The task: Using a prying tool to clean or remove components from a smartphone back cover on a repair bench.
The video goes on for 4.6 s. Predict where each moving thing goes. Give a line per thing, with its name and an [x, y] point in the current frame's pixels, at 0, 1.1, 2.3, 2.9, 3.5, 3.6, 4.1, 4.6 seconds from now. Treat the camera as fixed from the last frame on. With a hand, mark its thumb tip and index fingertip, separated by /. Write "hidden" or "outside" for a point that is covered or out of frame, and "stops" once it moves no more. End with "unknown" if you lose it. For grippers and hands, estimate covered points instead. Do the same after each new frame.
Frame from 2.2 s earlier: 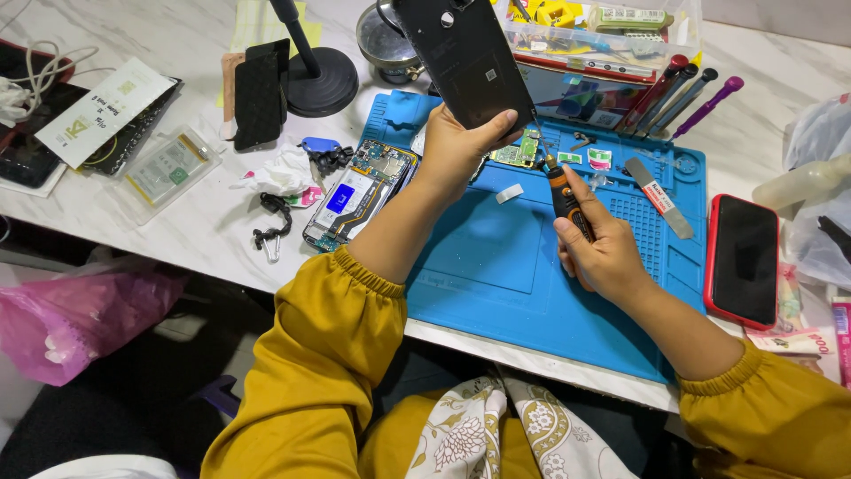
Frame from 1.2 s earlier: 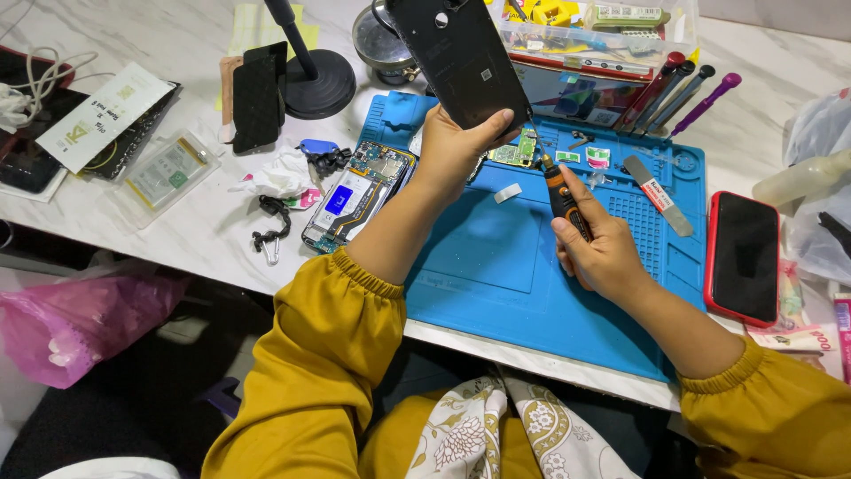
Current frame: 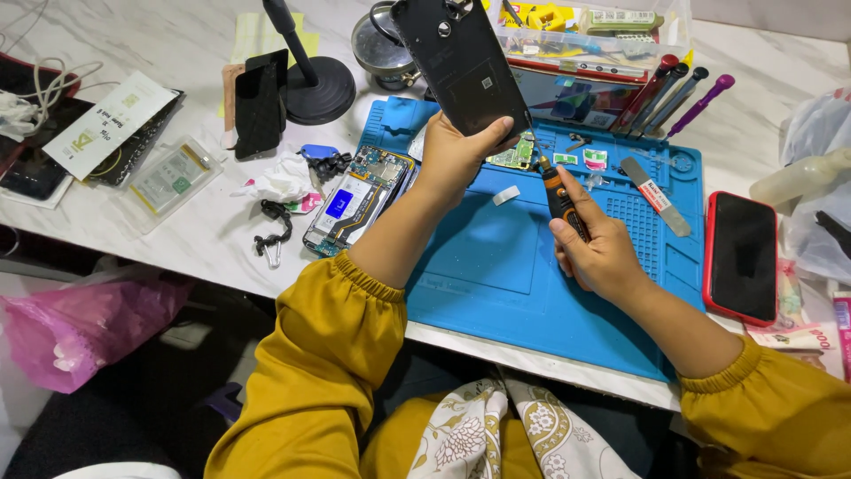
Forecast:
black smartphone back cover: [461, 55] [465, 59] [524, 168] [515, 174] stops
orange and black rotary tool: [564, 210] [565, 212] [605, 241] [608, 257] [603, 254] stops
left hand: [516, 121]/[506, 103] [518, 126]/[509, 107] [500, 199]/[509, 184] [494, 201]/[498, 195] [497, 205]/[497, 198] stops
right hand: [559, 224]/[557, 175] [559, 224]/[557, 176] [604, 260]/[577, 212] [603, 269]/[579, 226] [599, 267]/[577, 222] stops

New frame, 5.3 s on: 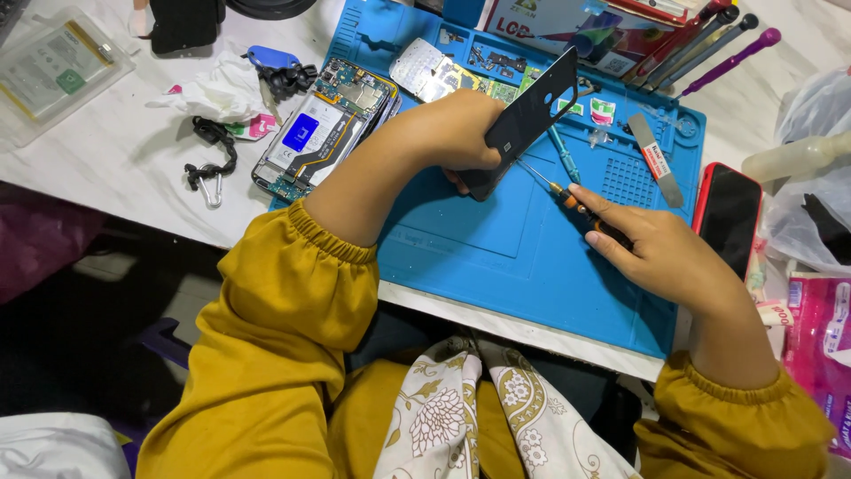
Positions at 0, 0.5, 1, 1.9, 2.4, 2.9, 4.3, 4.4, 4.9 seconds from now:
right hand: [592, 237]/[573, 185] [595, 233]/[579, 180] [595, 232]/[581, 178] [593, 242]/[571, 190] [591, 242]/[573, 191] [593, 238]/[575, 185] [591, 246]/[569, 195] [591, 247]/[569, 196] [589, 249]/[562, 202]

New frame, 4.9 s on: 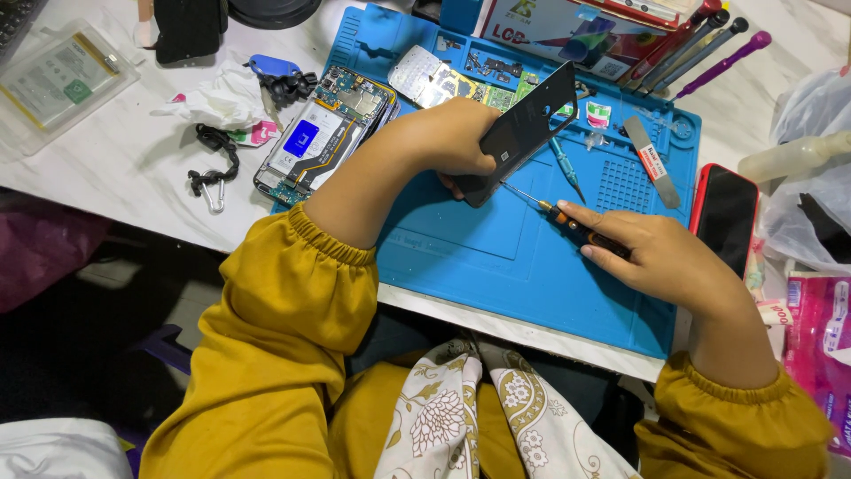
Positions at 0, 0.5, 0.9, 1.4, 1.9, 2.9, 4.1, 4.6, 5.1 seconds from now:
left hand: [490, 163]/[497, 152] [492, 164]/[497, 151] [490, 163]/[499, 149] [489, 163]/[495, 153] [487, 163]/[494, 153] [492, 165]/[495, 152] [492, 165]/[497, 152] [494, 166]/[497, 148] [500, 156]/[512, 119]
right hand: [587, 251]/[561, 204] [589, 249]/[567, 198] [589, 248]/[567, 195] [587, 253]/[563, 203] [589, 254]/[559, 207] [591, 245]/[569, 193] [587, 254]/[561, 205] [593, 244]/[576, 189] [596, 239]/[586, 179]

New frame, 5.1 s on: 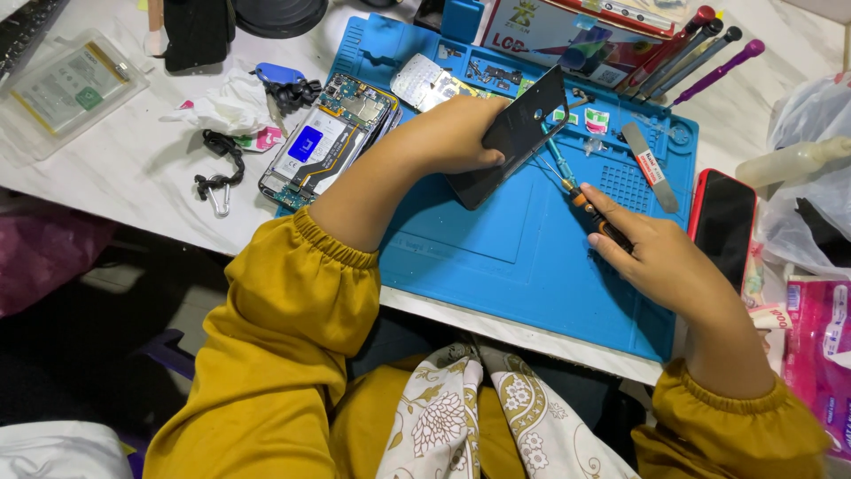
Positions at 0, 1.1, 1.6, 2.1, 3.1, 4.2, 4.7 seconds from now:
black smartphone back cover: [513, 136] [511, 133] [512, 134] [513, 138] [523, 98] [514, 74] [529, 72]
orange and black rotary tool: [601, 226] [604, 222] [605, 222] [601, 223] [614, 212] [599, 212] [590, 214]
left hand: [500, 160]/[511, 124] [493, 155]/[504, 132] [495, 157]/[501, 133] [497, 160]/[503, 133] [500, 124]/[506, 101] [532, 79]/[541, 64] [552, 70]/[560, 63]
right hand: [595, 242]/[585, 182] [597, 232]/[590, 176] [598, 232]/[591, 176] [594, 238]/[588, 180] [603, 223]/[609, 167] [606, 181]/[606, 126] [595, 182]/[581, 128]

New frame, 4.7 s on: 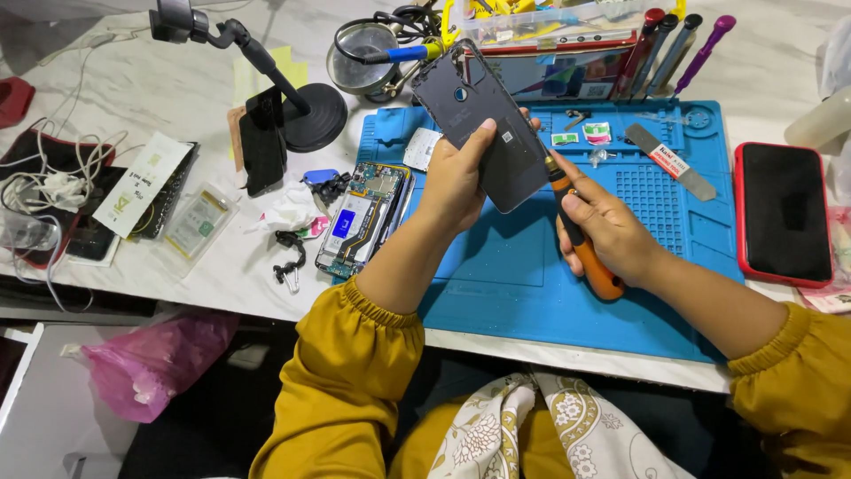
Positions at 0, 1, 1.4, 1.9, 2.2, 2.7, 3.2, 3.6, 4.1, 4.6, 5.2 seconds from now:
black smartphone back cover: [483, 125] [483, 124] [486, 127] [492, 129] [501, 143] [484, 210] stops
orange and black rotary tool: [578, 229] [576, 230] [578, 231] [583, 229] [589, 198] [607, 245] [598, 238] stops
left hand: [499, 119]/[509, 109] [502, 123]/[517, 114] [508, 126]/[520, 115] [500, 122]/[513, 126] [529, 143]/[528, 144] [487, 203]/[478, 213] stops
right hand: [570, 199]/[548, 155] [565, 204]/[543, 163] [565, 203]/[544, 164] [572, 199]/[552, 158] [579, 202]/[567, 151] [597, 255]/[563, 220] [590, 248]/[561, 208] [588, 247]/[563, 209] [588, 250]/[559, 214] [588, 246]/[563, 208] [588, 250]/[557, 213]

